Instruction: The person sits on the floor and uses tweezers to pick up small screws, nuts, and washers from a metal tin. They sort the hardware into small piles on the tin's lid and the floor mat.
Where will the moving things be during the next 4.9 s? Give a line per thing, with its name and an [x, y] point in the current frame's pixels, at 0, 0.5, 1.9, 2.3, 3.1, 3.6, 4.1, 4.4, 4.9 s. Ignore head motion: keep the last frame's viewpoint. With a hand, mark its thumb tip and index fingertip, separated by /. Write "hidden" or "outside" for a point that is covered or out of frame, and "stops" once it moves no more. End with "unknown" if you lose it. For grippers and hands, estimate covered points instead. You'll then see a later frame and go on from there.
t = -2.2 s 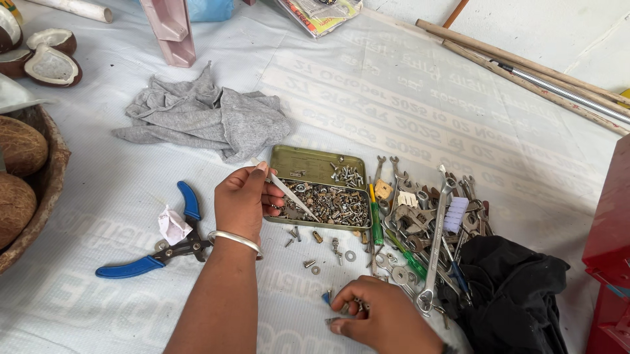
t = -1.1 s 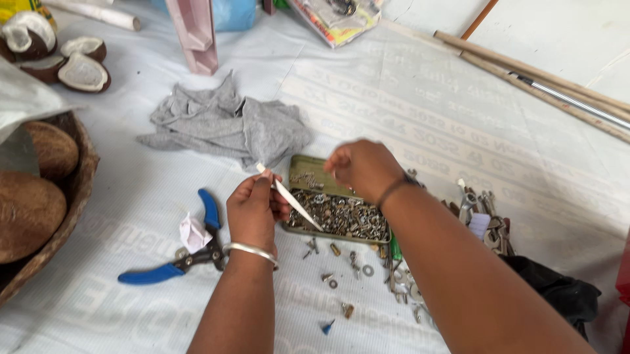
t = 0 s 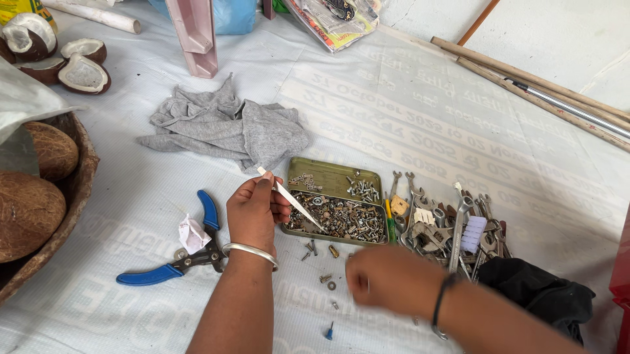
metal tweezers: [290, 199] [291, 199] [303, 199] [298, 201] [300, 199] [335, 198] [440, 225] [388, 202] [369, 215]
left hand: [268, 174]/[282, 183] [268, 174]/[282, 182] [280, 177]/[286, 184] [279, 179]/[285, 186] [281, 177]/[285, 184] [327, 206]/[326, 194] [292, 175]/[303, 169] [289, 177]/[306, 173] [302, 180]/[318, 180]
right hand: [354, 283]/[360, 280] [323, 187]/[324, 180] [408, 220]/[406, 207] [395, 231]/[397, 214] [414, 209]/[413, 201] [377, 224]/[382, 198] [410, 215]/[418, 209] [386, 208]/[381, 203] [364, 218]/[364, 215]

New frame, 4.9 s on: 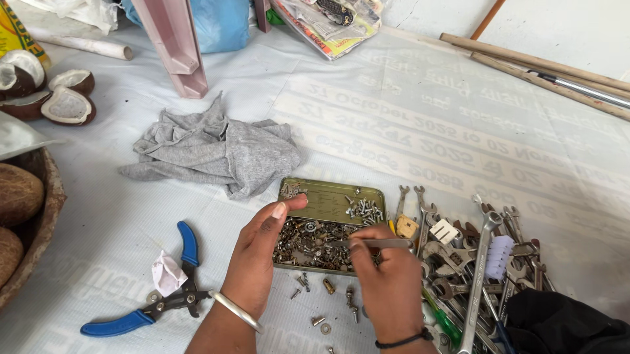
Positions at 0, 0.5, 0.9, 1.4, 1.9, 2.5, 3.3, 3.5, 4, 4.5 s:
metal tweezers: [370, 243] [381, 233] [371, 233] [372, 233] [376, 233] [404, 231] [426, 224] [393, 231] [417, 228] [409, 226]
right hand: [364, 246]/[364, 242] [373, 233]/[363, 230] [367, 234]/[362, 229] [373, 232]/[367, 229] [376, 232]/[372, 230] [397, 230]/[396, 232] [416, 222]/[410, 216] [395, 228]/[389, 226] [403, 224]/[398, 220] [396, 225]/[394, 221]

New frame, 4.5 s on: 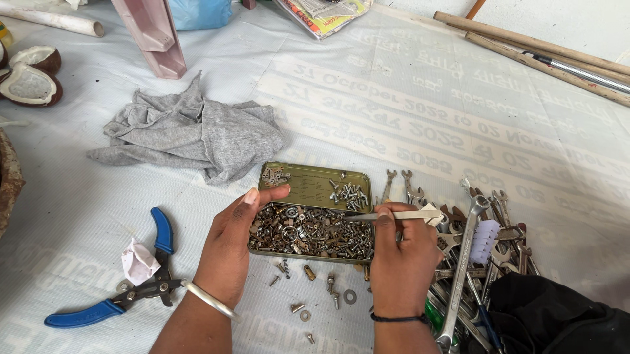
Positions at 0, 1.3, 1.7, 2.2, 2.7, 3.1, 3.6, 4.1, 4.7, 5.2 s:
metal tweezers: [393, 215] [357, 221] [365, 218] [362, 221] [354, 223] [330, 227] [333, 231] [306, 246] [326, 230] [322, 231]
left hand: [253, 191]/[287, 193] [255, 190]/[290, 192] [255, 190]/[291, 192] [256, 192]/[291, 194] [254, 192]/[291, 193] [248, 188]/[290, 191] [225, 184]/[270, 174] [216, 184]/[267, 172] [217, 186]/[270, 174] [255, 204]/[260, 193]
right hand: [379, 214]/[378, 210] [350, 220]/[349, 215] [355, 218]/[356, 215] [348, 224]/[348, 220] [338, 227]/[337, 223] [324, 229]/[321, 217] [313, 235]/[311, 222] [300, 250]/[294, 233] [306, 238]/[302, 217] [316, 236]/[311, 217]

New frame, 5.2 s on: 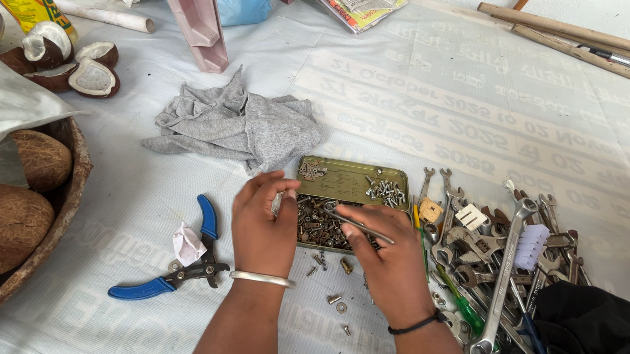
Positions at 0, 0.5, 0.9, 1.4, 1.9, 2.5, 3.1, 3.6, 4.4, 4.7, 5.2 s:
metal tweezers: [357, 225] [392, 219] [369, 230] [393, 224] [403, 228] [352, 239] [396, 229] [409, 223] [423, 220] [380, 223] [392, 221]
left hand: [291, 197]/[296, 186] [304, 202]/[300, 203] [300, 192]/[312, 192] [304, 191]/[318, 210] [299, 188]/[319, 202] [279, 183]/[310, 195] [287, 184]/[314, 201] [324, 203]/[332, 196] [332, 223]/[338, 208] [340, 241]/[345, 208] [331, 223]/[337, 210]
right hand: [352, 230]/[347, 211] [377, 221]/[371, 205] [362, 229]/[351, 215] [385, 223]/[372, 212] [390, 224]/[373, 219] [354, 237]/[346, 227] [390, 227]/[375, 223] [405, 222]/[389, 218] [412, 220]/[398, 212] [391, 220]/[376, 215] [401, 223]/[384, 220]

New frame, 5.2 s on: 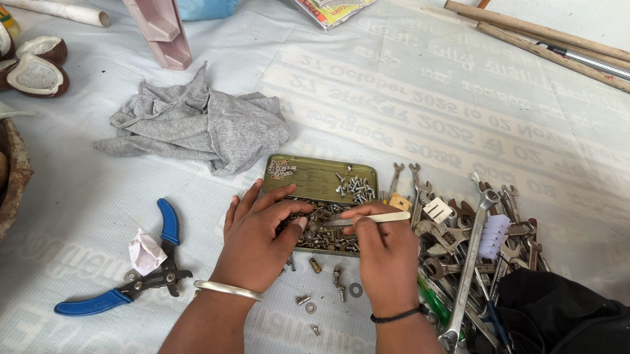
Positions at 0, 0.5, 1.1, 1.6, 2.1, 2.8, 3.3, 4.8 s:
metal tweezers: [364, 219] [378, 217] [389, 218] [370, 221] [386, 217] [379, 221] [380, 218] [391, 219]
left hand: [302, 224]/[309, 210] [305, 231]/[313, 214] [288, 218]/[305, 207] [273, 211]/[294, 200] [296, 230]/[307, 217] [295, 237]/[298, 216] [295, 232]/[295, 222] [278, 206]/[273, 198]
right hand: [373, 221]/[356, 218] [379, 223]/[365, 222] [374, 216]/[359, 212] [360, 215]/[346, 211] [380, 215]/[363, 210] [376, 219]/[360, 216] [377, 217]/[360, 213] [390, 218]/[371, 210]

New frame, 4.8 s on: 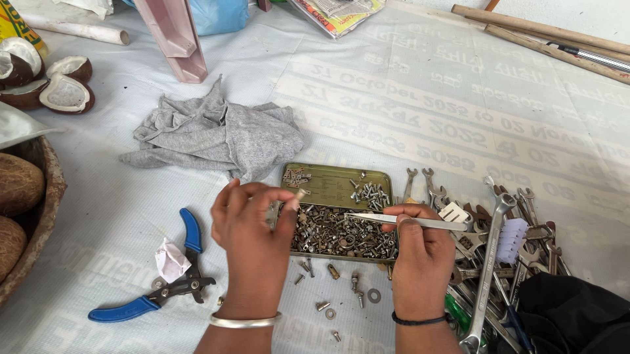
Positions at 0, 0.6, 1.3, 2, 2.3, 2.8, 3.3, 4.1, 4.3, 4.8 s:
metal tweezers: [407, 220] [409, 220] [411, 217] [409, 217] [349, 233] [353, 237] [383, 219] [395, 224] [369, 219] [380, 219]
small dark screw: hidden hidden [305, 213] [330, 176] stops
left hand: [296, 209]/[291, 201] [284, 209]/[286, 193] [302, 219]/[299, 211] [283, 206]/[284, 183] [278, 202]/[288, 192] [276, 199]/[289, 192] [294, 210]/[303, 200] [291, 203]/[301, 208] [287, 198]/[297, 198] [282, 195]/[293, 198]
right hand: [405, 219]/[386, 212] [408, 218]/[389, 212] [409, 216]/[389, 210] [405, 216]/[386, 208] [352, 232]/[345, 221] [359, 236]/[349, 229] [379, 223]/[366, 215] [383, 222]/[367, 214] [367, 225]/[360, 210] [371, 223]/[369, 213]

